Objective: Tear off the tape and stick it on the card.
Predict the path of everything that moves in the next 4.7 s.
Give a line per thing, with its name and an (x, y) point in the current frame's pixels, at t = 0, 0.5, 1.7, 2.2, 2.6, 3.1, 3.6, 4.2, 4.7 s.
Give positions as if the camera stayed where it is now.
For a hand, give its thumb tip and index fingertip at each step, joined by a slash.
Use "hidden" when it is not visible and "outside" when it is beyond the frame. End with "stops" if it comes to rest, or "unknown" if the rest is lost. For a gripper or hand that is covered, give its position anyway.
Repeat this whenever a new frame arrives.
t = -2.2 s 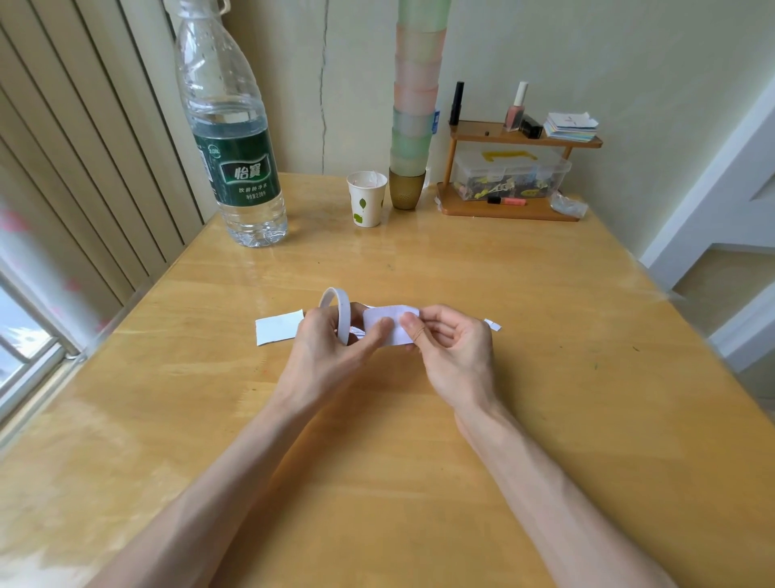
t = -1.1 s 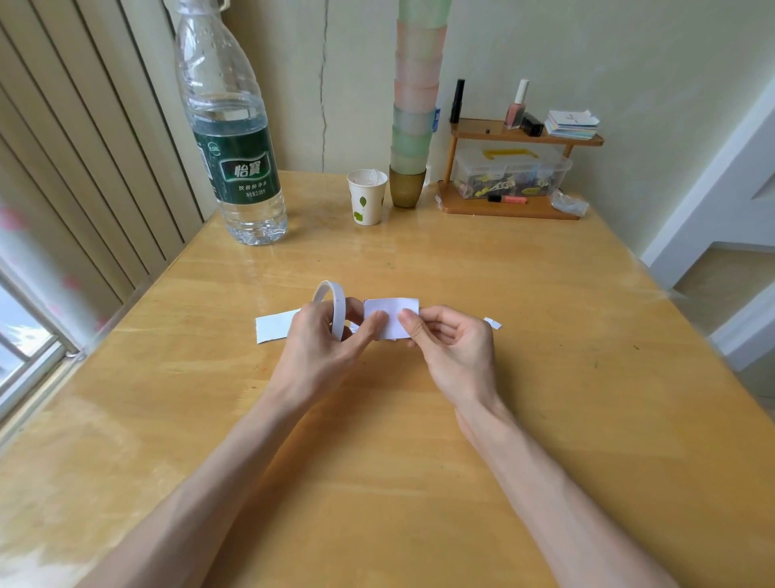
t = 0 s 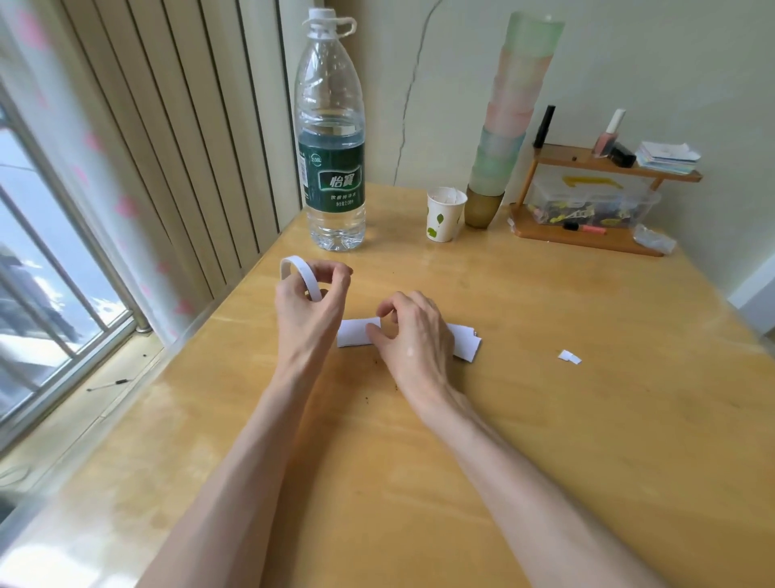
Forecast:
white tape roll: (302, 278) (434, 341) (475, 329) (471, 325) (468, 341) (466, 342) (462, 343) (493, 355) (486, 379)
small piece of tape: hidden hidden hidden hidden hidden hidden hidden (513, 303) (487, 310)
left hand: (338, 269)/(349, 278) (450, 376)/(464, 385) (483, 351)/(485, 364) (473, 328)/(471, 353) (479, 341)/(480, 358) (474, 337)/(475, 358) (478, 334)/(478, 361) (493, 315)/(483, 359) (520, 341)/(569, 370)
right hand: (374, 320)/(381, 314) (465, 329)/(444, 298) (499, 339)/(503, 333) (492, 342)/(499, 309) (487, 345)/(490, 340) (484, 346)/(488, 329) (488, 346)/(490, 348) (504, 336)/(515, 300) (482, 357)/(487, 309)

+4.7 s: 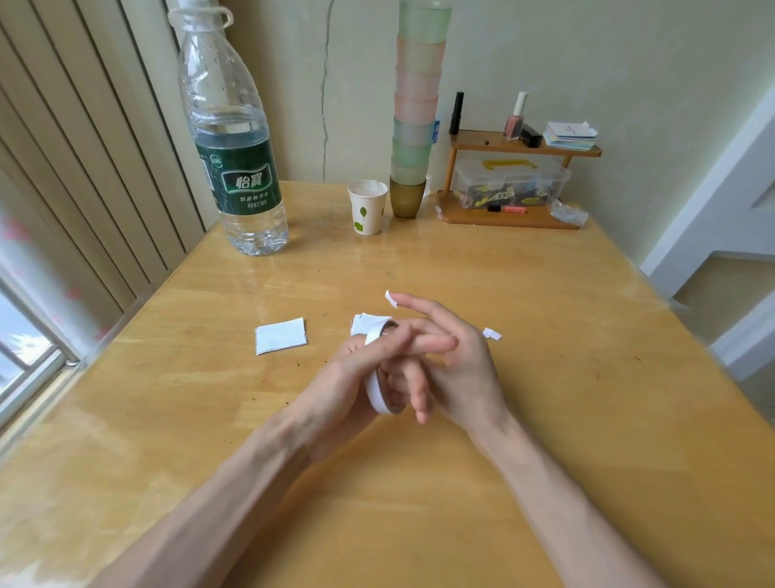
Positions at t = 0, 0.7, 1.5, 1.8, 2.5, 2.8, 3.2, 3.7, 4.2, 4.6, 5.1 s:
white tape roll: (381, 367) (333, 325) (320, 320) (311, 316) (323, 318) (345, 324) (356, 330) (360, 333) (363, 335) stops
small piece of tape: (391, 298) (410, 324) (399, 323) (377, 316) (384, 307) (404, 312) (410, 319) (413, 320) (417, 317) (421, 311) (424, 309)
left hand: (413, 325)/(458, 348) (399, 326)/(403, 311) (389, 320)/(388, 327) (370, 315)/(369, 320) (373, 306)/(375, 314) (380, 315)/(398, 317) (386, 330)/(409, 323) (388, 334)/(411, 327) (395, 337)/(423, 326) (402, 332)/(425, 343) (403, 338)/(426, 310)
right hand: (391, 345)/(390, 297) (425, 332)/(407, 331) (409, 336)/(395, 328) (389, 362)/(372, 317) (398, 336)/(406, 302) (415, 321)/(416, 318) (412, 327)/(414, 327) (416, 331)/(416, 331) (423, 328)/(422, 327) (423, 320)/(425, 323) (424, 320)/(426, 323)

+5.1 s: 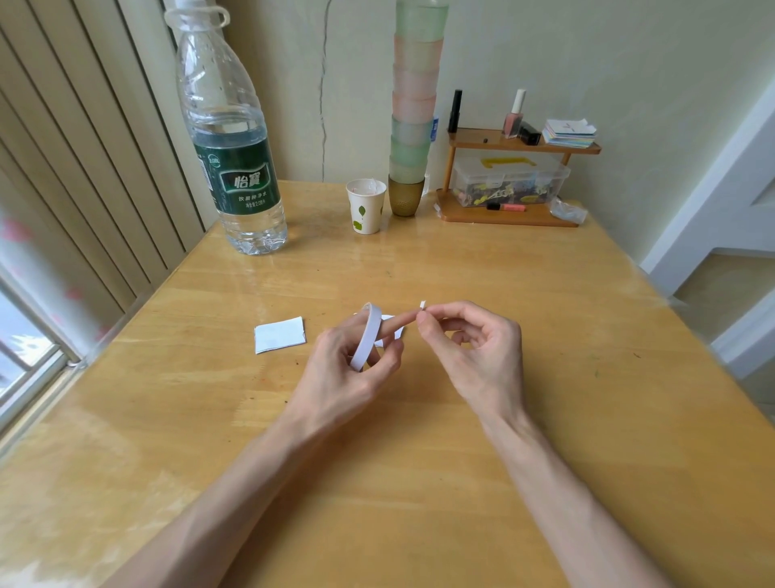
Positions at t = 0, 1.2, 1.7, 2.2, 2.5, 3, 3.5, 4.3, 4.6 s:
white tape roll: (366, 336) (365, 334) (368, 335) (342, 322) (340, 321) (336, 320) (333, 319) (309, 310) (305, 310)
small piece of tape: (421, 307) (420, 307) (422, 311) (405, 307) (402, 307) (395, 306) (391, 304) (365, 294) (360, 295)
white tape backing scrap: hidden hidden hidden (426, 313) (452, 319) (482, 330) (483, 331) (471, 340) hidden
left hand: (401, 336)/(424, 308) (393, 337)/(402, 321) (395, 339)/(422, 322) (383, 318)/(397, 313) (380, 318)/(394, 312) (377, 317)/(392, 311) (372, 314)/(387, 309) (350, 305)/(361, 297) (347, 304)/(357, 296)
right hand: (422, 318)/(424, 321) (424, 321)/(424, 322) (423, 328)/(425, 329) (434, 328)/(436, 330) (465, 331)/(464, 335) (493, 341)/(489, 333) (481, 335)/(498, 335) (386, 348)/(391, 344) (409, 326)/(408, 336)

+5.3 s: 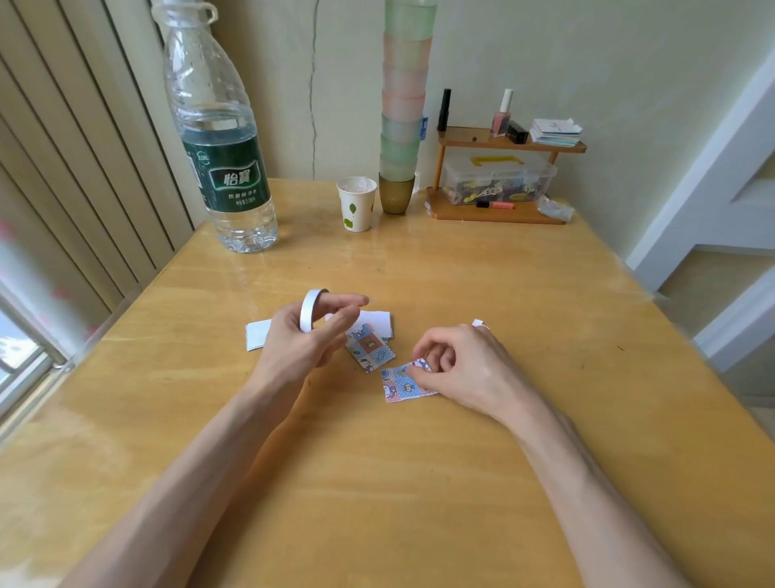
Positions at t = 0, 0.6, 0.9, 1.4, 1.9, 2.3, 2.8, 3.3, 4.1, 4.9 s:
white tape roll: (311, 309) (330, 322) (330, 323) (331, 323) (335, 325) (346, 331) (321, 316) (344, 331) (347, 341) (358, 355)
small piece of tape: (368, 299) (391, 319) (393, 320) (396, 320) (399, 321) (405, 317) (409, 330) (411, 367) (404, 372) (405, 373)
left hand: (354, 306)/(362, 308) (374, 324)/(384, 334) (375, 325)/(388, 333) (377, 326)/(390, 331) (379, 328)/(393, 328) (387, 337)/(398, 323) (360, 323)/(354, 337) (376, 347)/(386, 341) (388, 376)/(384, 364) (392, 386)/(391, 381)
right hand: (413, 371)/(418, 362) (406, 338)/(395, 327) (399, 335)/(398, 326) (401, 329)/(398, 325) (407, 325)/(407, 327) (415, 318)/(414, 324) (416, 335)/(418, 339) (415, 365)/(418, 375) (411, 366)/(412, 378) (411, 369)/(416, 381)

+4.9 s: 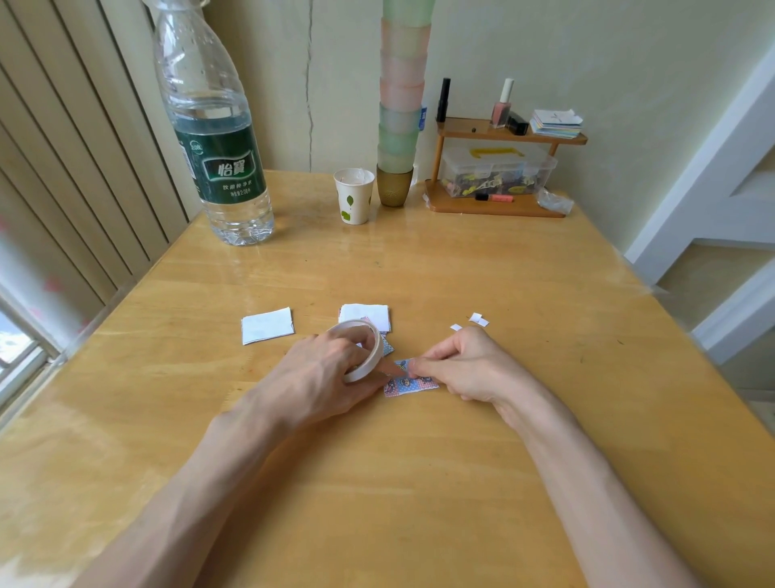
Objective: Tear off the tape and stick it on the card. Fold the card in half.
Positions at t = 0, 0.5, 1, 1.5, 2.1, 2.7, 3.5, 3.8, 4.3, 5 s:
white tape roll: (355, 349) (357, 351) (357, 350) (358, 350) (355, 351) (345, 334) (343, 335) (298, 320) (293, 321) (322, 311)
cartoon card with white back: (384, 347) (384, 347) (384, 347) (384, 347) (384, 347) (384, 347) (384, 347) (374, 342) (368, 340) (393, 333)
left hand: (390, 380)/(389, 375) (390, 372)/(405, 365) (390, 374)/(407, 368) (388, 375)/(405, 368) (375, 381)/(381, 379) (404, 377)/(372, 372) (403, 384)/(384, 353) (368, 343)/(334, 344) (368, 344)/(334, 334) (352, 325)/(369, 328)
right hand: (409, 363)/(414, 375) (401, 364)/(414, 374) (405, 363)/(424, 361) (406, 357)/(437, 354) (402, 366)/(434, 357) (404, 364)/(435, 356) (416, 354)/(432, 350) (421, 333)/(433, 341) (399, 345)/(405, 345) (400, 314)/(393, 317)

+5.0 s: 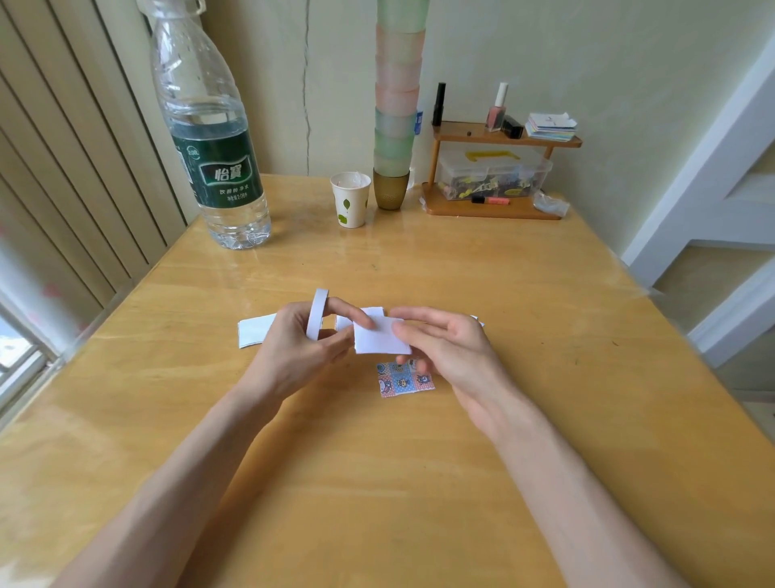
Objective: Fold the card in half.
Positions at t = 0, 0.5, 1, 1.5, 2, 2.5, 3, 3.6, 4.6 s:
white tape roll: (317, 314) (315, 314) (317, 320) (317, 320) (320, 322) (323, 324) (325, 327) (345, 342) (334, 331)
cartoon card with white back: (406, 378) (406, 378) (406, 378) (406, 378) (406, 378) (406, 378) (406, 378) (404, 378) (386, 346)
cartoon card with white back: (383, 336) (408, 355) (405, 374) (416, 359) (403, 370) (402, 374) (402, 375) (405, 376) (390, 346)
left hand: (348, 328)/(364, 331) (357, 318)/(362, 314) (358, 336)/(362, 326) (359, 337)/(361, 328) (362, 343)/(363, 332) (364, 347)/(366, 335) (367, 351)/(368, 339) (393, 376)/(383, 376) (379, 344)/(364, 357)
right hand: (395, 317)/(388, 320) (416, 336)/(423, 340) (409, 349)/(417, 352) (419, 345)/(423, 341) (406, 348)/(414, 348) (404, 354)/(412, 354) (406, 354)/(412, 355) (401, 362)/(410, 355) (391, 350)/(397, 334)

